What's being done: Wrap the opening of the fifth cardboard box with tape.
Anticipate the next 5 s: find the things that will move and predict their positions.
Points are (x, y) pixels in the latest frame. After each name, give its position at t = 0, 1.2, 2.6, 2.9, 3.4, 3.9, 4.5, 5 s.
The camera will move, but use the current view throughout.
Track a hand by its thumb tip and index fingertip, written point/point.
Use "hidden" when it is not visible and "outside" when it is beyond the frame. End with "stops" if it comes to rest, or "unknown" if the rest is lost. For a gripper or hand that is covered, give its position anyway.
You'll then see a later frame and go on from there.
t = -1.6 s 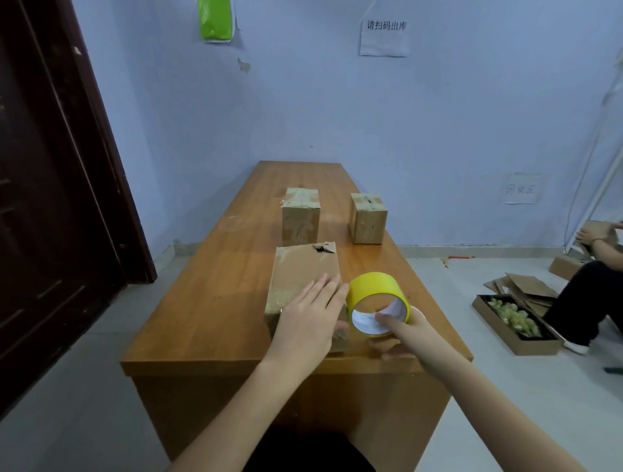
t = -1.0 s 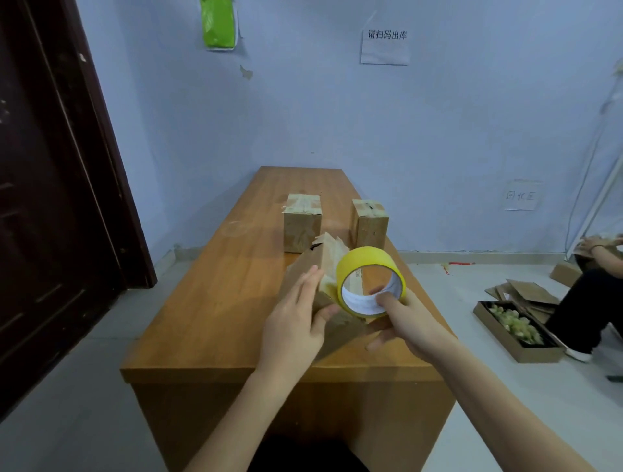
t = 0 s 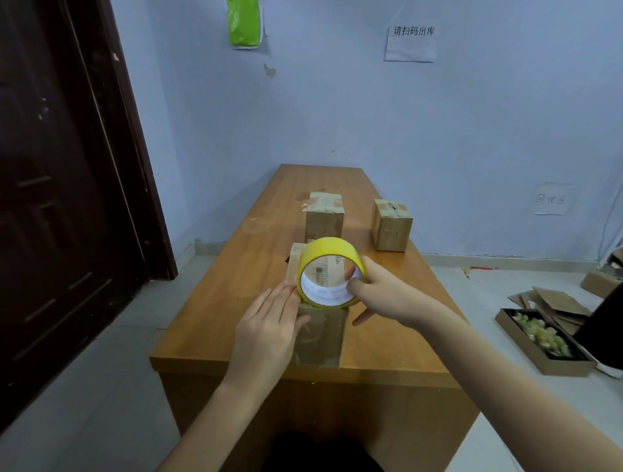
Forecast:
large brown cardboard box: (317, 306) (317, 299) (307, 304) (294, 308) (302, 306) (307, 304) (310, 304) (311, 299)
yellow tape roll: (330, 272) (375, 320) (329, 282) (308, 285) (355, 287) (375, 318) (385, 336) (381, 334)
left hand: (304, 317)/(294, 295) (322, 318)/(303, 293) (287, 320)/(278, 282) (281, 330)/(271, 299) (290, 329)/(285, 300) (294, 330)/(291, 300) (299, 319)/(292, 301) (340, 322)/(340, 288)
right hand: (346, 277)/(340, 271) (378, 327)/(377, 327) (338, 293)/(345, 288) (322, 290)/(328, 290) (367, 279)/(373, 275) (391, 317)/(399, 311) (399, 330)/(400, 317) (363, 334)/(368, 274)

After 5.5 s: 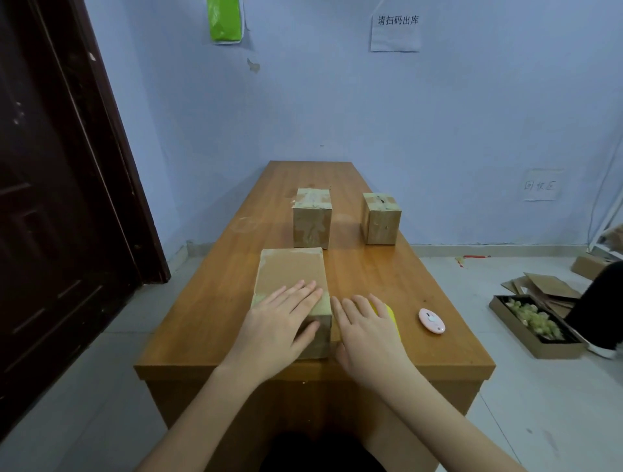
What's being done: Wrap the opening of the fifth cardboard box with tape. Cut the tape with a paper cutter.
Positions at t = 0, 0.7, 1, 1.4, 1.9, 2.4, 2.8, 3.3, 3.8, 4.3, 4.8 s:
yellow tape roll: (376, 324) (361, 333) stops
small pink oval paper cutter: (431, 320) (431, 320) (426, 315) (425, 309) (373, 278) (347, 287) (339, 297) (343, 306) (348, 316) (409, 305) (427, 326)
left hand: (319, 321)/(320, 289) (330, 318)/(337, 299) (324, 308)/(337, 306) (333, 318)/(337, 293) (327, 315)/(327, 280) (325, 318)/(327, 279) (324, 320)/(325, 281) (324, 318)/(326, 279) (324, 319)/(325, 280) (321, 324)/(323, 287) (319, 329)/(322, 292)
right hand: (328, 341)/(331, 292) (362, 288)/(368, 273) (425, 307)/(433, 313) (427, 304)/(430, 305) (366, 271)/(365, 281) (334, 280)/(348, 289) (342, 287)/(348, 300) (337, 297)/(337, 304) (351, 301)/(343, 307) (410, 297)/(413, 291) (433, 316)/(435, 323)

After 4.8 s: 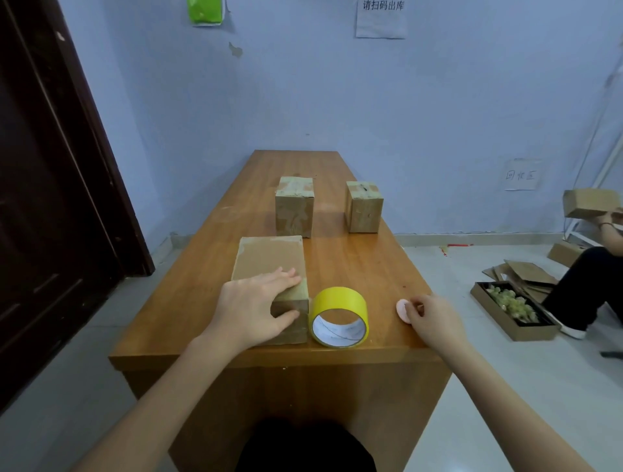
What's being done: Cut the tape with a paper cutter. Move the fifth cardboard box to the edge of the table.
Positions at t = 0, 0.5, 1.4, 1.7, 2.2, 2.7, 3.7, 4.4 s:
large brown cardboard box: (270, 286) (269, 286) (273, 287) (275, 287) (274, 286) (273, 287) (276, 272) (278, 257)
yellow tape roll: (339, 317) (339, 319) (346, 330) (346, 331) (389, 325) (386, 309) (376, 314) (376, 314)
left hand: (297, 315)/(300, 278) (298, 310)/(301, 276) (303, 307)/(307, 270) (304, 309)/(308, 270) (305, 309)/(308, 273) (300, 311)/(315, 296) (255, 264)/(247, 258) (280, 295)/(259, 244)
right hand: (411, 301)/(413, 308) (309, 297)/(307, 292) (320, 307)/(316, 299) (318, 307)/(317, 298) (365, 295)/(359, 296) (348, 302)/(349, 284) (288, 288)/(298, 279) (304, 229)/(331, 208)

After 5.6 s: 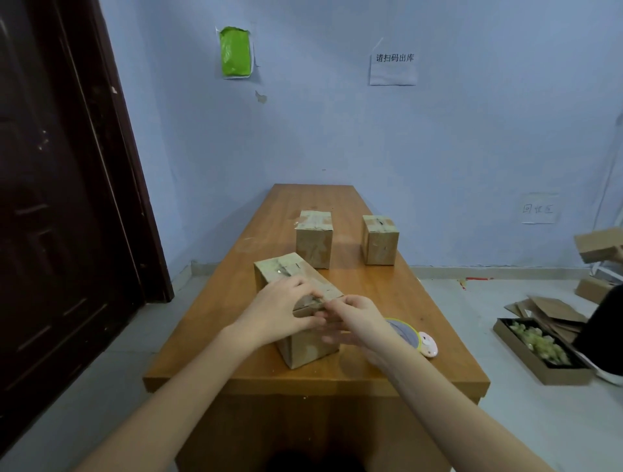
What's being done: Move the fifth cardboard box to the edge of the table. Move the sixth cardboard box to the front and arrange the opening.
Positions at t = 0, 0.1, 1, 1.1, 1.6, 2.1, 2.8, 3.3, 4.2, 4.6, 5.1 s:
large brown cardboard box: (299, 307) (299, 308) (305, 308) (305, 308) (307, 308) (304, 306) (333, 289) (316, 320) (314, 317) stops
left hand: (326, 313)/(325, 290) (315, 310)/(321, 292) (298, 329)/(307, 310) (297, 331)/(306, 317) (310, 318)/(306, 306) (300, 304)/(298, 296) (291, 319)/(286, 298) (287, 356)/(283, 311) (292, 312)/(299, 312) (290, 328)/(295, 310) (286, 337)/(290, 304)
right hand: (323, 299)/(323, 307) (324, 304)/(337, 301) (325, 330)/(315, 310) (328, 331)/(317, 321) (322, 314)/(331, 311) (325, 326)/(336, 291) (339, 295)/(355, 288) (323, 308)/(345, 309) (294, 334)/(299, 323) (295, 333)/(306, 321) (294, 332)/(298, 309)

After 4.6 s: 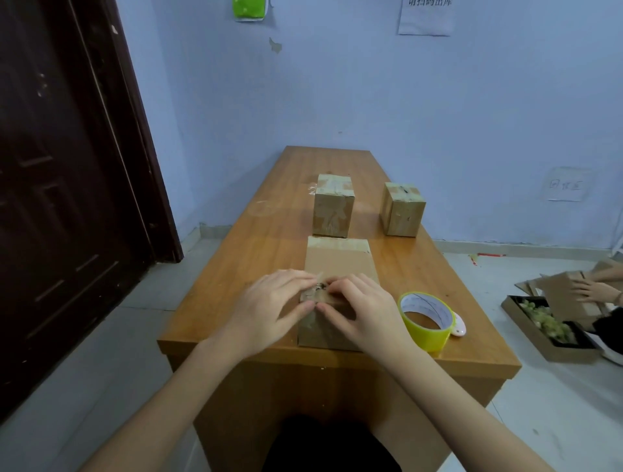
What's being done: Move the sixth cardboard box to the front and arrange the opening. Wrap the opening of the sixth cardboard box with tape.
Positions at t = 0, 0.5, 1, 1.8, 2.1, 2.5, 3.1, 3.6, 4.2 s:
yellow tape roll: (425, 321) (425, 321) (425, 321) (421, 312) (439, 296) (430, 302) (357, 252) (369, 255) (358, 266)
left hand: (315, 300)/(318, 280) (310, 308)/(314, 274) (307, 310)/(314, 279) (337, 288)/(346, 252) (413, 280)/(396, 234) (393, 269)/(395, 261) (313, 233)/(315, 248) (285, 242)/(285, 253) (286, 264)/(285, 274)
right hand: (319, 305)/(331, 293) (318, 304)/(323, 279) (318, 308)/(316, 280) (407, 338)/(422, 280) (425, 335)/(435, 258) (421, 344)/(420, 256) (359, 247)/(363, 242) (339, 254)/(385, 231) (324, 269)/(363, 236)

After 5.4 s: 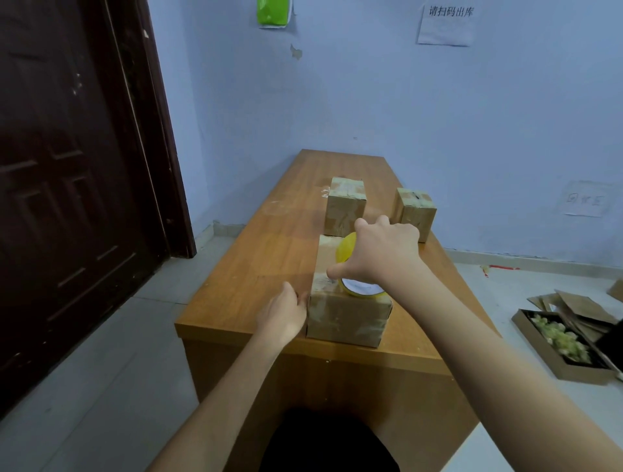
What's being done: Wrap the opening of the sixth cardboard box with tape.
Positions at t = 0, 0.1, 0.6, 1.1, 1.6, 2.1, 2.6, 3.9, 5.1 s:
large brown cardboard box: (349, 292) (349, 292) (351, 291) (351, 290) (354, 288) (353, 288) (356, 285) (359, 275) (326, 284)
yellow tape roll: (363, 263) (364, 263) (366, 262) (374, 262) (400, 265) (401, 269) (419, 305) (424, 260) (334, 250)
left hand: (304, 290)/(299, 296) (293, 282)/(291, 278) (349, 302)/(332, 263) (346, 308)/(328, 272) (353, 290)/(330, 247) (354, 321)/(345, 281) (367, 305)/(361, 258) (402, 279)/(390, 236) (310, 293)/(299, 276)
right hand: (326, 266)/(365, 237) (327, 267)/(366, 237) (347, 269)/(377, 237) (399, 260)/(415, 272) (395, 276)/(401, 267) (417, 272)/(417, 271) (429, 310)/(432, 300) (402, 273)/(406, 262) (343, 258)/(348, 250)

